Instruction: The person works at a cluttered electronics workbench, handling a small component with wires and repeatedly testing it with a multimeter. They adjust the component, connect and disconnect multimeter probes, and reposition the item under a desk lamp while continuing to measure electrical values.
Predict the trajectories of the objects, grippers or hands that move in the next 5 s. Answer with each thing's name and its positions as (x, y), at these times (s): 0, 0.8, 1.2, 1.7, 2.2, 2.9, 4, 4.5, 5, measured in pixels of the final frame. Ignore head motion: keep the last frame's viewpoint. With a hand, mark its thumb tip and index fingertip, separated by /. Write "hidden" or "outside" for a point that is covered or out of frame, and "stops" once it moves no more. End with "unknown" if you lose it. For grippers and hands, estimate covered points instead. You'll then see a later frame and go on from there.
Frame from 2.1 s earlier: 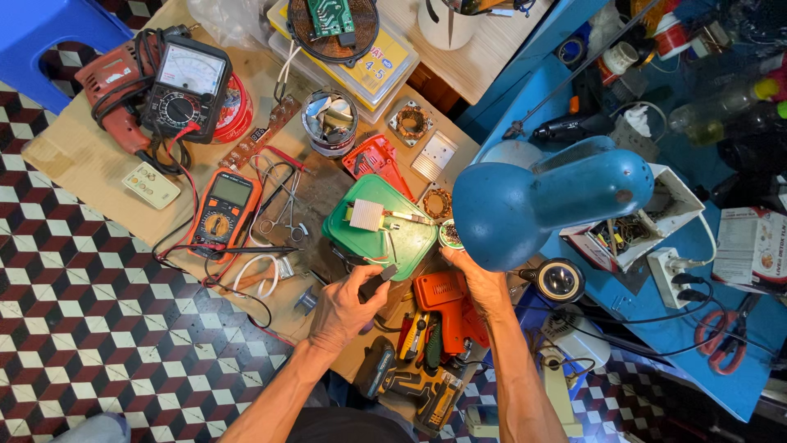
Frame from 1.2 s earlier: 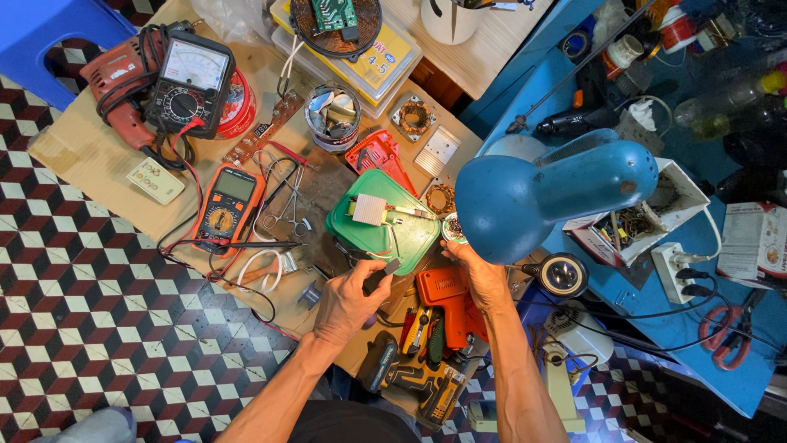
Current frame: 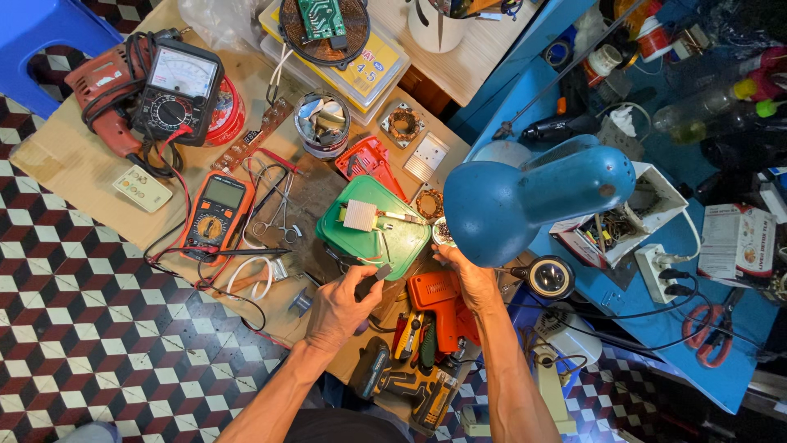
right hand: (444, 247)/(448, 235) (445, 248)/(448, 234) (444, 248)/(447, 236) (443, 248)/(443, 241) (444, 245)/(446, 254) (442, 249)/(449, 250) (445, 252)/(456, 255) (448, 251)/(449, 215) (449, 250)/(444, 215)

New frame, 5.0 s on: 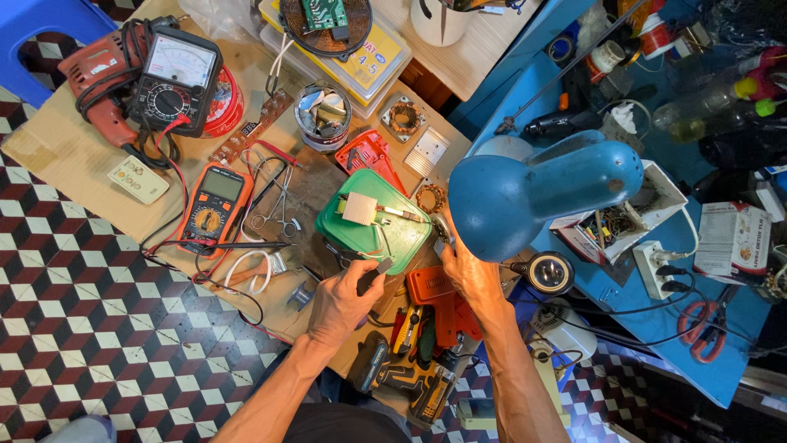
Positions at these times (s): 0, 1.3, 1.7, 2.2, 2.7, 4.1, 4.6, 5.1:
small round metal-rimmed component: (441, 229) (449, 240) (435, 267) (428, 255) (410, 258) stops
left hand: (381, 278)/(372, 269) (379, 279)/(370, 269) (381, 284)/(371, 268) (352, 305)/(345, 292) (265, 357)/(260, 359) outside (296, 290)/(291, 255) (346, 250)/(363, 205)
right hand: (450, 246)/(446, 210) (459, 251)/(462, 248) (436, 282)/(443, 264) (437, 263)/(450, 250) (436, 284)/(445, 264) outside/(437, 433) (354, 416)/(363, 397) (323, 381)/(330, 372)

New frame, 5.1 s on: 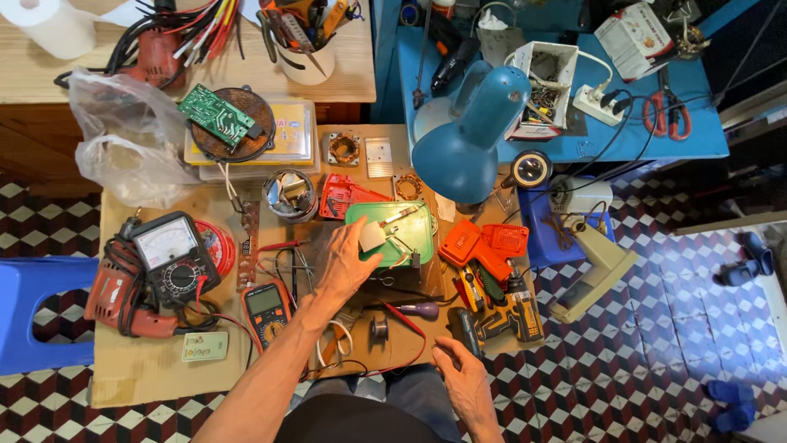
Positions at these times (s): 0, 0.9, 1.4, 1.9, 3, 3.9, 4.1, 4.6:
black power plug with cord: (610, 97) (610, 97) (610, 97) (626, 100) (668, 126) (665, 275) (519, 342) (427, 378)
left hand: (378, 256)/(363, 218) (388, 244)/(368, 207) (611, 194)/(608, 168) (609, 136)/(616, 108) (627, 137)/(635, 120) (525, 339)/(520, 331) (497, 344)/(506, 339) (431, 382)/(423, 364)
right hand: (438, 350)/(438, 342) (507, 313)/(502, 310) (678, 116)/(682, 104) (634, 92)/(627, 89) (690, 139)/(679, 131) (648, 287)/(645, 279) (529, 361)/(526, 350) (434, 401)/(428, 387)

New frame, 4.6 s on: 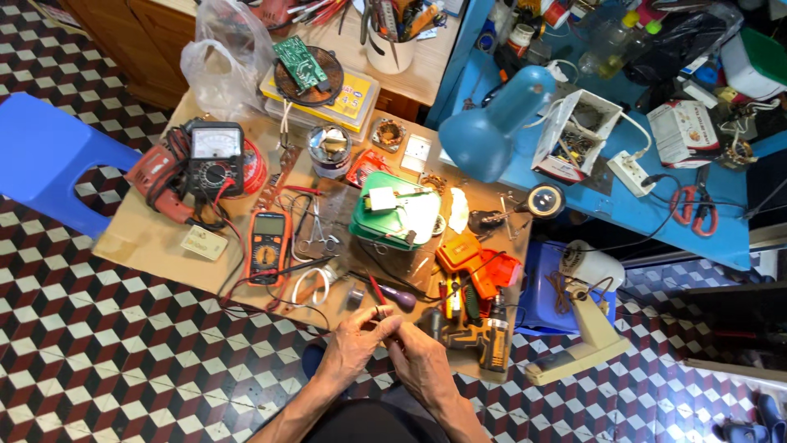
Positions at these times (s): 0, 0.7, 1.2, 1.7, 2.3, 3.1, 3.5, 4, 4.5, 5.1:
black power plug with cord: (391, 322) (360, 290) (365, 279) (377, 272) (392, 290) (435, 302) (441, 296) (457, 279) (451, 276) (436, 279)
red multimeter probe: (376, 290) (376, 279) (375, 276) (378, 276) (384, 291) (432, 280) (429, 276) (400, 298) (402, 306) (410, 310)
black multimeter probe: (310, 263) (310, 263) (312, 253) (291, 244) (304, 278) (389, 272) (408, 264) (417, 259) (415, 261) (415, 266)
left hand: (394, 321)/(393, 310) (303, 292)/(314, 296) (294, 266)/(290, 252) (292, 258)/(286, 259) (311, 300)/(315, 303) (403, 269)/(408, 264) (422, 265)/(425, 260) (433, 260)/(435, 254) (435, 264)/(436, 269) (436, 266)/(437, 265)
right hand: (390, 339)/(390, 325) (355, 298)/(358, 287) (356, 283)/(360, 266) (358, 268)/(359, 271) (387, 291)/(394, 289) (430, 281)/(423, 283) (440, 281)/(430, 286) (464, 270)/(462, 250) (458, 261)/(453, 250) (451, 263)/(443, 260)

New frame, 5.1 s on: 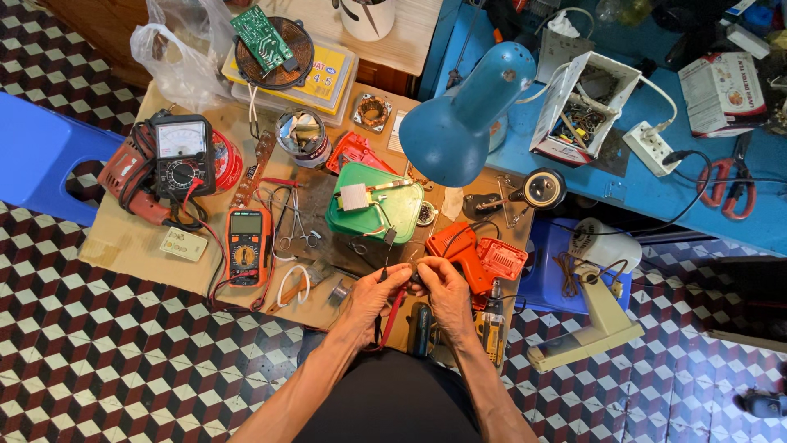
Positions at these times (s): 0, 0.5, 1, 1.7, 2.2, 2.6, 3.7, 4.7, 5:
black power plug with cord: (416, 278) (397, 265) (407, 273) (411, 271) (406, 277) (405, 279) (395, 282) stops
red multimeter probe: (395, 308) (397, 283) (405, 287) (390, 300) (388, 281) (384, 278) (378, 281) stops
black multimeter probe: (384, 272) (374, 267) (382, 273) (422, 342) (435, 266) (427, 272) (419, 275) stops
left hand: (405, 272)/(410, 268) (394, 261)/(398, 262) (405, 267)/(405, 270) (400, 267)/(404, 267) (397, 268)/(405, 266) (397, 269)/(405, 264) (390, 267)/(397, 267) (383, 275)/(385, 270) (385, 275)/(387, 271)
right hand: (423, 266)/(416, 263) (388, 313)/(392, 298) (389, 320)/(394, 301) (415, 361)/(412, 347) (433, 279)/(433, 254) (425, 267)/(418, 259) (414, 273)/(407, 268) stops

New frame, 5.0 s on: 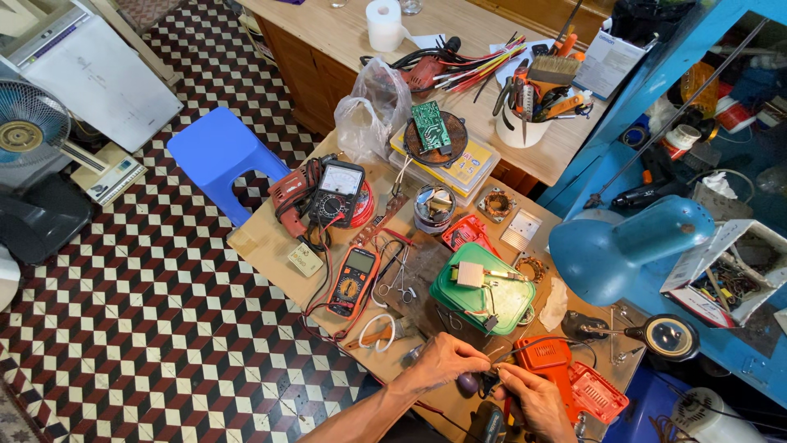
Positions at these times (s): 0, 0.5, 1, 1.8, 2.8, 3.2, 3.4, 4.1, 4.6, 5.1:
black power plug with cord: (488, 378) (486, 380) (483, 370) (482, 355) stops
red multimeter probe: (473, 362) (472, 364) (466, 359) (467, 345) stops
black multimeter probe: (508, 377) (507, 377) (501, 372) (497, 356) stops
left hand: (483, 365)/(483, 361) (481, 367)/(482, 362) (478, 359)/(477, 356) (481, 347)/(477, 340) stops
right hand: (506, 373)/(497, 368) (504, 373)/(495, 367) (497, 366)/(490, 361) (496, 351)/(488, 343) (500, 349)/(491, 345) stops

